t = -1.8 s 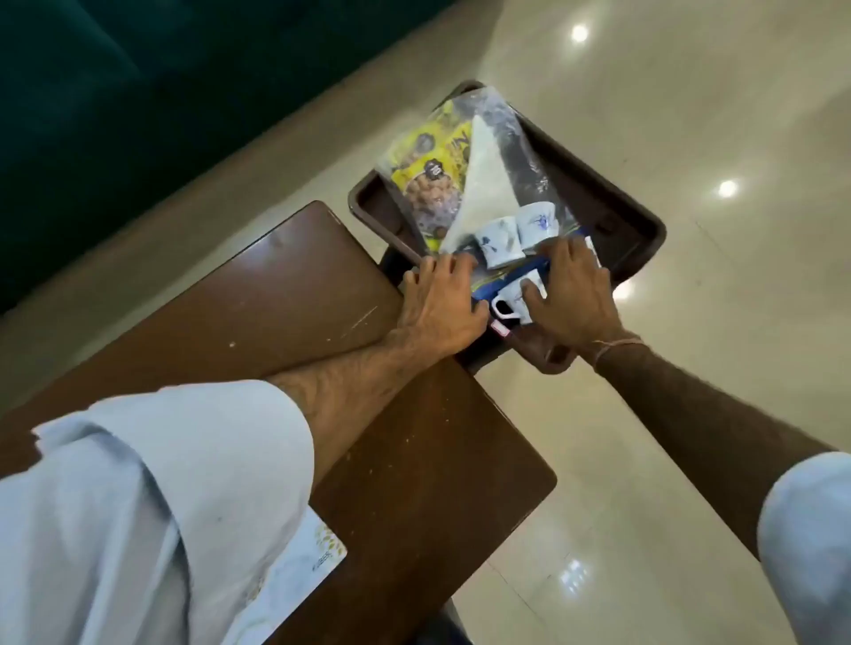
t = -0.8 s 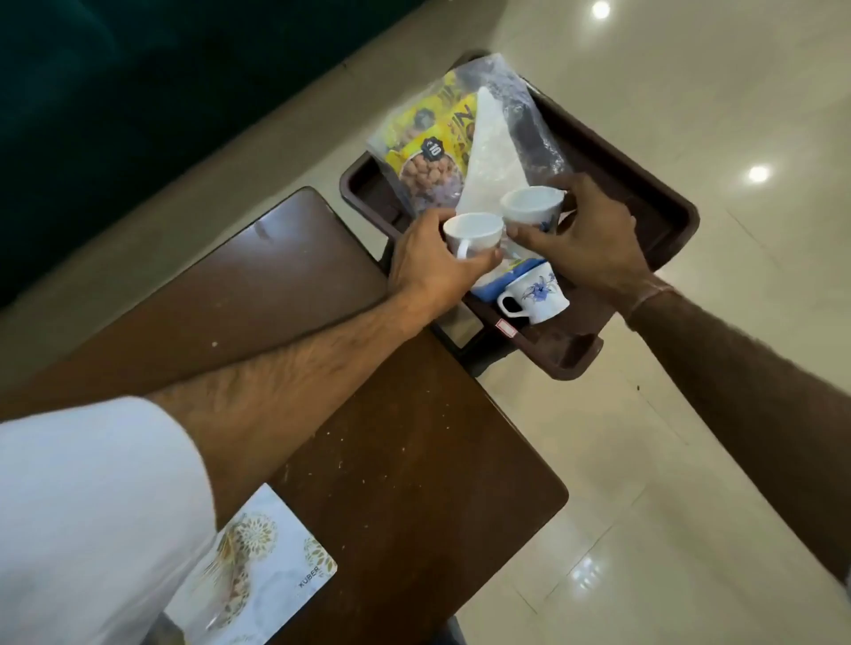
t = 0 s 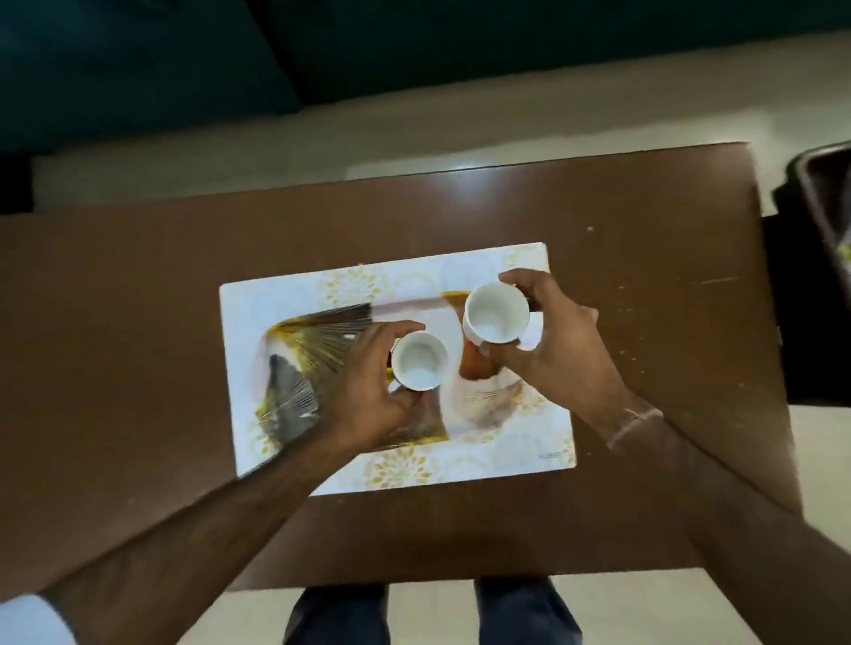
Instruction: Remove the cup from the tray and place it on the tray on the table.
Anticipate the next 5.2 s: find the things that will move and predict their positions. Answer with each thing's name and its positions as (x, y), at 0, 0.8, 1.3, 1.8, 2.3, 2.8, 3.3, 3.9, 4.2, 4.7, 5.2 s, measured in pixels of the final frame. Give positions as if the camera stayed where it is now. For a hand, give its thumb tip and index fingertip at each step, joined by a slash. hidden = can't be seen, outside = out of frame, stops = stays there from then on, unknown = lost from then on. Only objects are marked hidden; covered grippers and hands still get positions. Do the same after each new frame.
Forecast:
white cup with blue print: (420, 360) (336, 409) (356, 404) stops
white cup with blue print: (496, 314) (346, 348) stops
white cup with blue print: hidden hidden hidden hidden hidden outside outside (637, 319) (489, 341) (419, 355) (410, 346)
white cup with blue print: outside outside outside outside outside outside outside (723, 309) (560, 349) (451, 396) (435, 397)
left hand: (432, 388)/(421, 331) (336, 435)/(324, 380) (333, 434)/(315, 380) (490, 316)/(488, 280) (838, 322)/(840, 293) outside outside (634, 356)/(657, 286) (484, 370)/(514, 321) (400, 377)/(442, 339) (408, 326)/(425, 308)
right hand: (481, 349)/(503, 283) (366, 374)/(323, 326) (363, 376)/(326, 322) (548, 291)/(546, 254) outside outside outside (705, 338)/(765, 269) (536, 382)/(574, 307) (427, 420)/(459, 354) (416, 430)/(452, 369)

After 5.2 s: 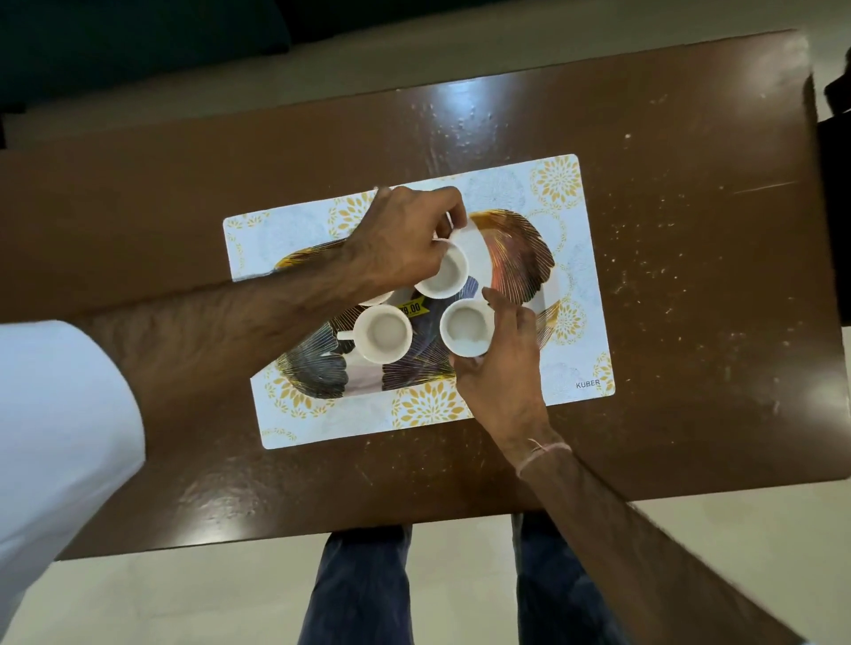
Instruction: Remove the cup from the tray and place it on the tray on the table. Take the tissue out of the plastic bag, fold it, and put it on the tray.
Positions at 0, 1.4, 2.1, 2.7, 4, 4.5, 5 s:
white cup with blue print: (468, 327) (440, 332) stops
left hand: (440, 245)/(458, 224) (385, 328)/(389, 294) (389, 325)/(393, 288) (577, 245)/(573, 203) outside outside unknown
right hand: (451, 361)/(487, 293) (454, 368)/(466, 277) (440, 374)/(428, 290) (628, 231)/(640, 197) outside outside unknown

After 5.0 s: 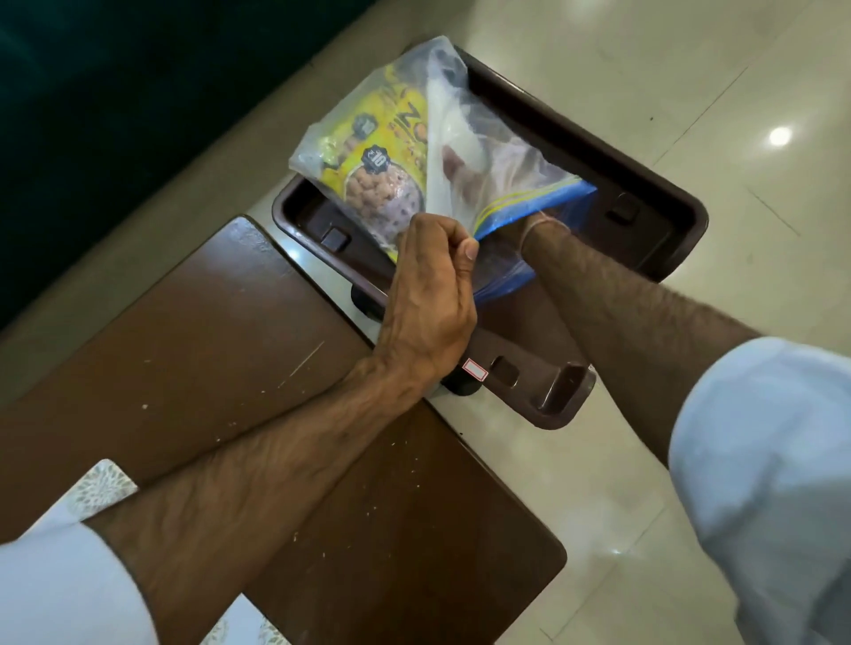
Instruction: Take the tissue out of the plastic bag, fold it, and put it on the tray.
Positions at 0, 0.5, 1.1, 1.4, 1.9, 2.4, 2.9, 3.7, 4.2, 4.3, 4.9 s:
white folded tissue: (479, 190) (500, 196) (570, 404) (445, 473) (253, 611) outside outside outside outside outside outside

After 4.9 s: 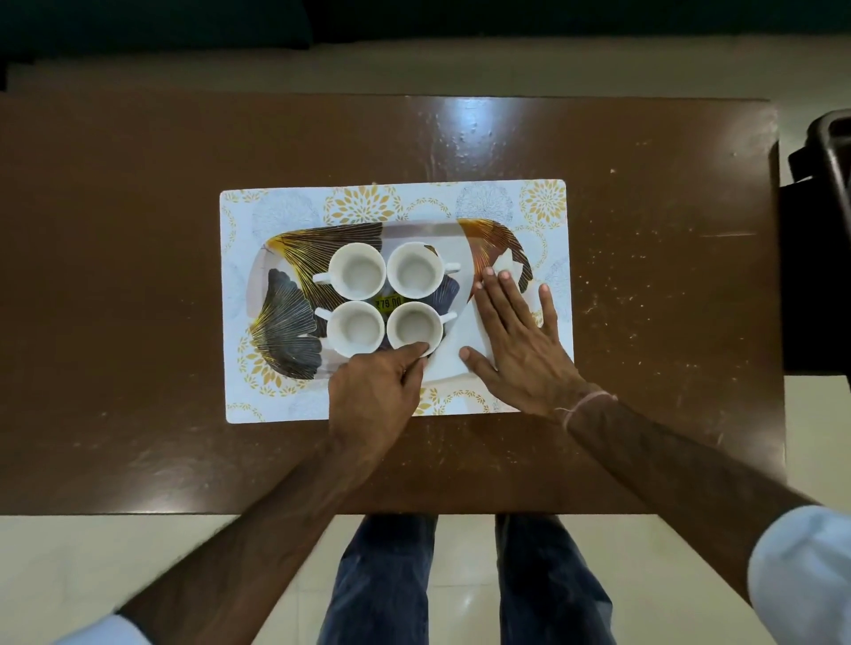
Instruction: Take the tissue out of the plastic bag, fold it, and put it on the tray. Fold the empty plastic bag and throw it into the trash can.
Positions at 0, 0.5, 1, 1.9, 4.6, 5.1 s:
white cup with blue print: (355, 328) (355, 328) (357, 329) (380, 323) hidden hidden
white folded tissue: (468, 339) (469, 336) (469, 336) (485, 329) (512, 294) (512, 294)
left hand: (423, 357)/(425, 337) (419, 361)/(412, 331) (353, 306)/(351, 279) (421, 316)/(405, 288) outside outside
right hand: (464, 345)/(482, 283) (461, 346)/(480, 277) (422, 324)/(421, 266) (505, 325)/(538, 303) unknown

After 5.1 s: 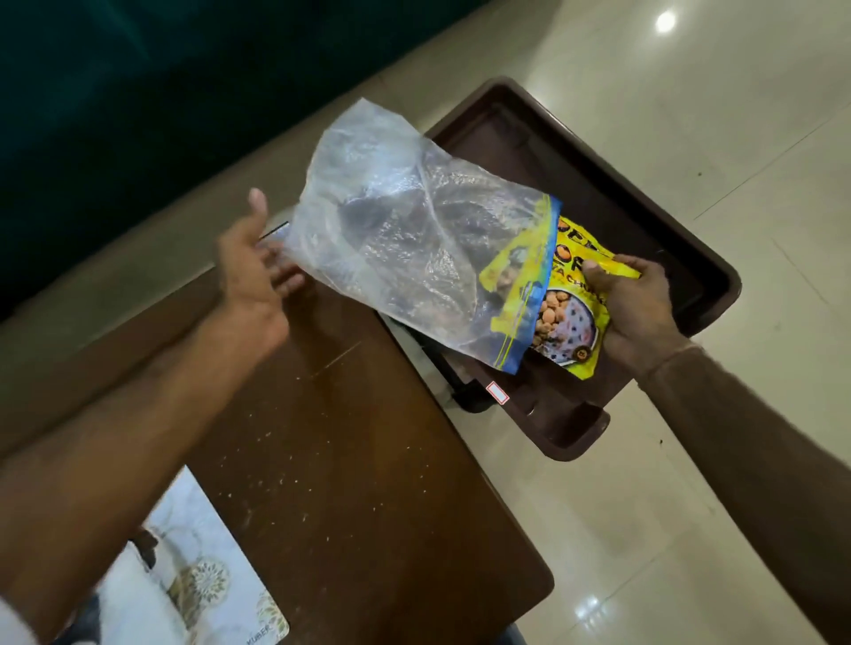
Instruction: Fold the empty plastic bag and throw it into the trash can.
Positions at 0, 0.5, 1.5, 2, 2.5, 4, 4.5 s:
clear zip bag with blue seal: (423, 237) (355, 224) hidden hidden hidden hidden hidden
left hand: (271, 190)/(290, 209) (309, 241)/(319, 226) unknown

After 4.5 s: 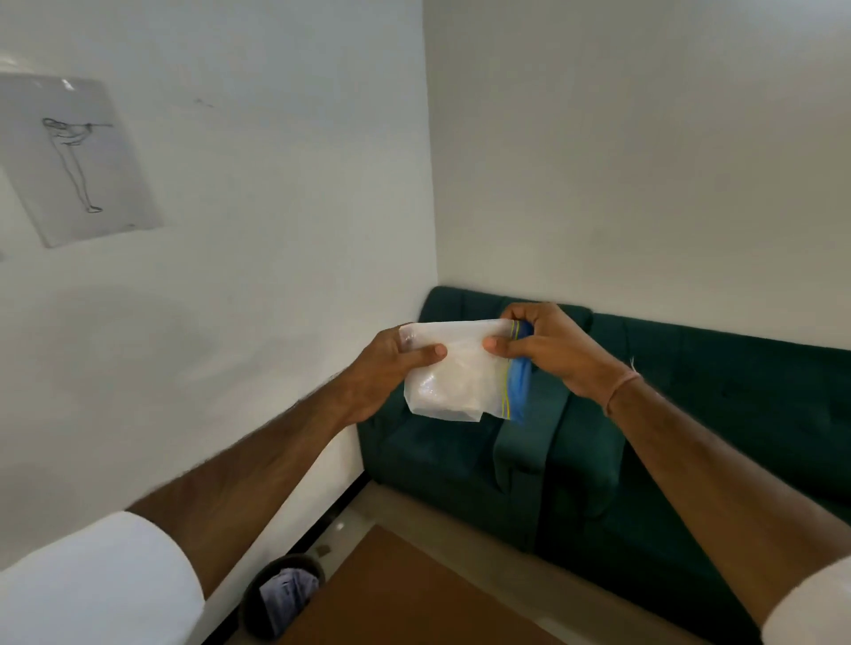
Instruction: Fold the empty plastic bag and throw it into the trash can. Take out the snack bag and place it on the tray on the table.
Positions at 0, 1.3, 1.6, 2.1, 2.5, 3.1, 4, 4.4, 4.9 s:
clear zip bag with blue seal: (463, 370) (274, 577) (287, 610) (291, 610) (279, 586) (279, 586) (279, 586) (279, 586) hidden
left hand: (445, 351)/(445, 340) (270, 588)/(275, 578) (286, 628)/(288, 622) outside (276, 576)/(278, 554) (279, 455)/(278, 431) (381, 322)/(380, 286) (469, 332)/(466, 290) (616, 484)/(616, 435)
right hand: (483, 345)/(495, 339) (286, 570)/(283, 566) (283, 614)/(288, 606) (285, 617)/(291, 596) (276, 573)/(285, 547) (298, 439)/(307, 418) (454, 307)/(469, 274) (560, 324)/(575, 285) (747, 520)/(770, 484)

